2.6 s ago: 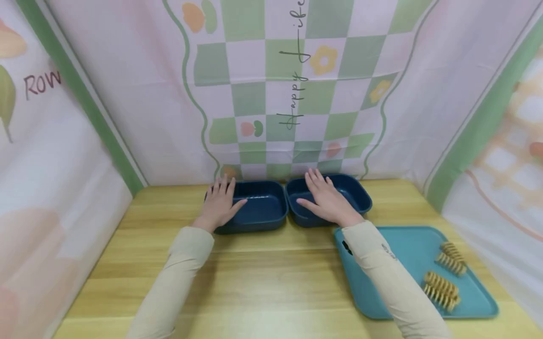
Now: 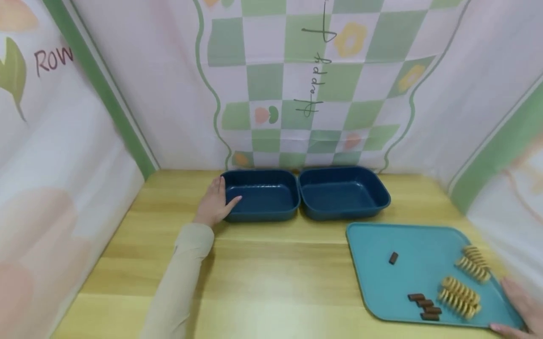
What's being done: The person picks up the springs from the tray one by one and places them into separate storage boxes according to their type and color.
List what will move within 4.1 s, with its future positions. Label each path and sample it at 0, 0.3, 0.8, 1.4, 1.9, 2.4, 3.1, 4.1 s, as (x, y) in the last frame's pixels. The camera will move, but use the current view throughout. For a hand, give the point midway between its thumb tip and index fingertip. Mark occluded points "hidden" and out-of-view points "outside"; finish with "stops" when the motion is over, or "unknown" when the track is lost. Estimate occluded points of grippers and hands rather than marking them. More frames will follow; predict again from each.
teal tray: (429, 273) (416, 270) (394, 270) (382, 269) (377, 268) (370, 269) (364, 270) (353, 270)
large yellow spring: (473, 269) (458, 264) (434, 259) (423, 258) (418, 259) (412, 261) (407, 261) (395, 262)
large yellow spring: (475, 256) (460, 251) (437, 247) (426, 246) (422, 247) (415, 249) (411, 250) (400, 250)
right hand: (505, 297) (491, 291) (468, 287) (455, 287) (449, 288) (442, 289) (436, 291) (425, 292)

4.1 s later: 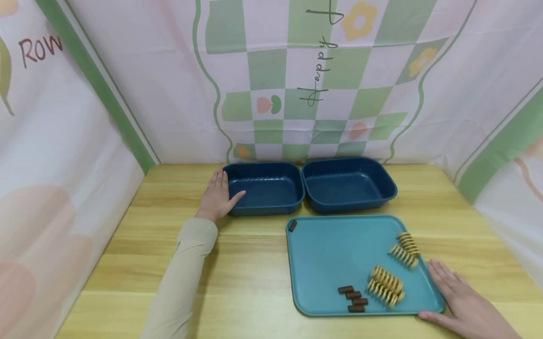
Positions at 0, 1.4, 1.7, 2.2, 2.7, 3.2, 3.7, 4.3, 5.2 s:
teal tray: (361, 265) (347, 265) (345, 265) (340, 265) (336, 265) (334, 265) (332, 265) (327, 265) (325, 265)
large yellow spring: (404, 256) (389, 256) (388, 256) (381, 256) (378, 257) (376, 257) (373, 258) (370, 257) (366, 257)
large yellow spring: (408, 244) (394, 244) (393, 244) (387, 244) (384, 244) (382, 245) (380, 244) (376, 245) (373, 245)
right hand: (433, 286) (417, 286) (415, 287) (410, 287) (406, 287) (404, 287) (401, 288) (398, 289) (394, 289)

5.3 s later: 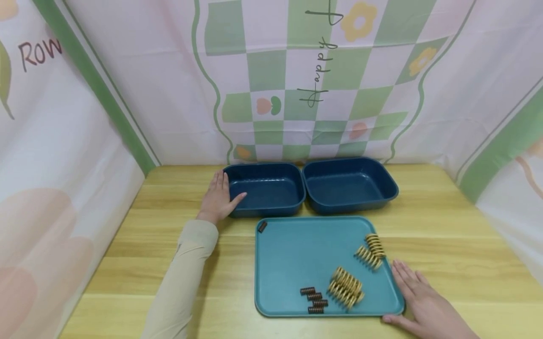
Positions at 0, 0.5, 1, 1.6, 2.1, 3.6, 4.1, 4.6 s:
large yellow spring: (368, 258) (368, 259) (368, 259) (368, 259) (366, 259) (358, 246) (344, 234) (338, 212)
right hand: (396, 289) (397, 290) (403, 280) (384, 256) (374, 252) (364, 248) (349, 236) (346, 213)

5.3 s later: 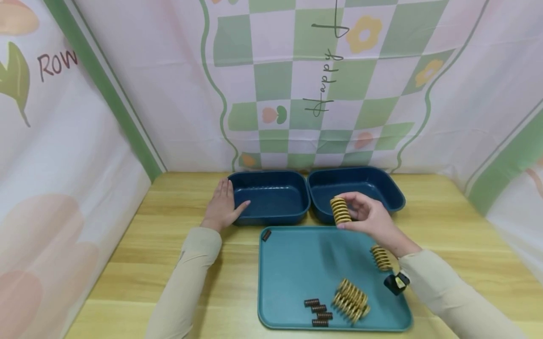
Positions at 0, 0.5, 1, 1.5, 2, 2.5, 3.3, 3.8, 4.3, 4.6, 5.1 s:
large yellow spring: (341, 211) (339, 203) (336, 197) (335, 192) (333, 187) (330, 185) (329, 184) (328, 186) (326, 195) (326, 198) (323, 199)
right hand: (348, 212) (347, 205) (343, 199) (342, 194) (340, 188) (336, 186) (336, 185) (335, 187) (334, 195) stops

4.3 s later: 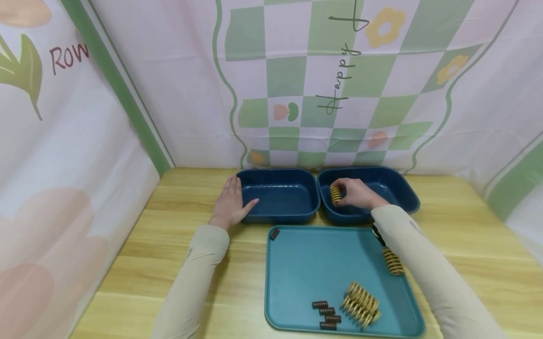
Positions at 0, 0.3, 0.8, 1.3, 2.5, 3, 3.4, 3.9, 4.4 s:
right hand: (345, 196) (345, 198) (343, 199) (343, 199) (378, 200) (403, 235) (405, 251) (401, 260) (396, 266)

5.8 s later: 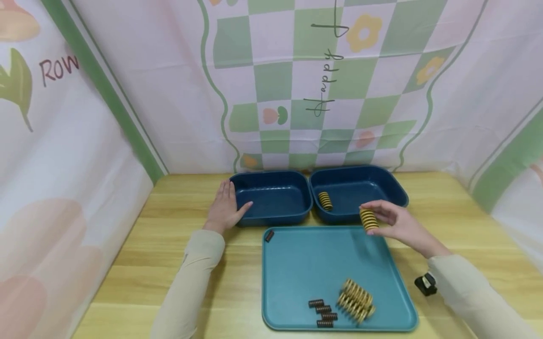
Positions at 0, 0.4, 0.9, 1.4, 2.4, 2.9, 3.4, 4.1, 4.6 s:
large yellow spring: (369, 219) (364, 212) (358, 205) (354, 200) (346, 195) (342, 193) (339, 194) (336, 197) (334, 198)
right hand: (376, 218) (371, 211) (365, 204) (361, 199) (352, 194) (347, 192) (344, 194) (341, 197) (340, 199)

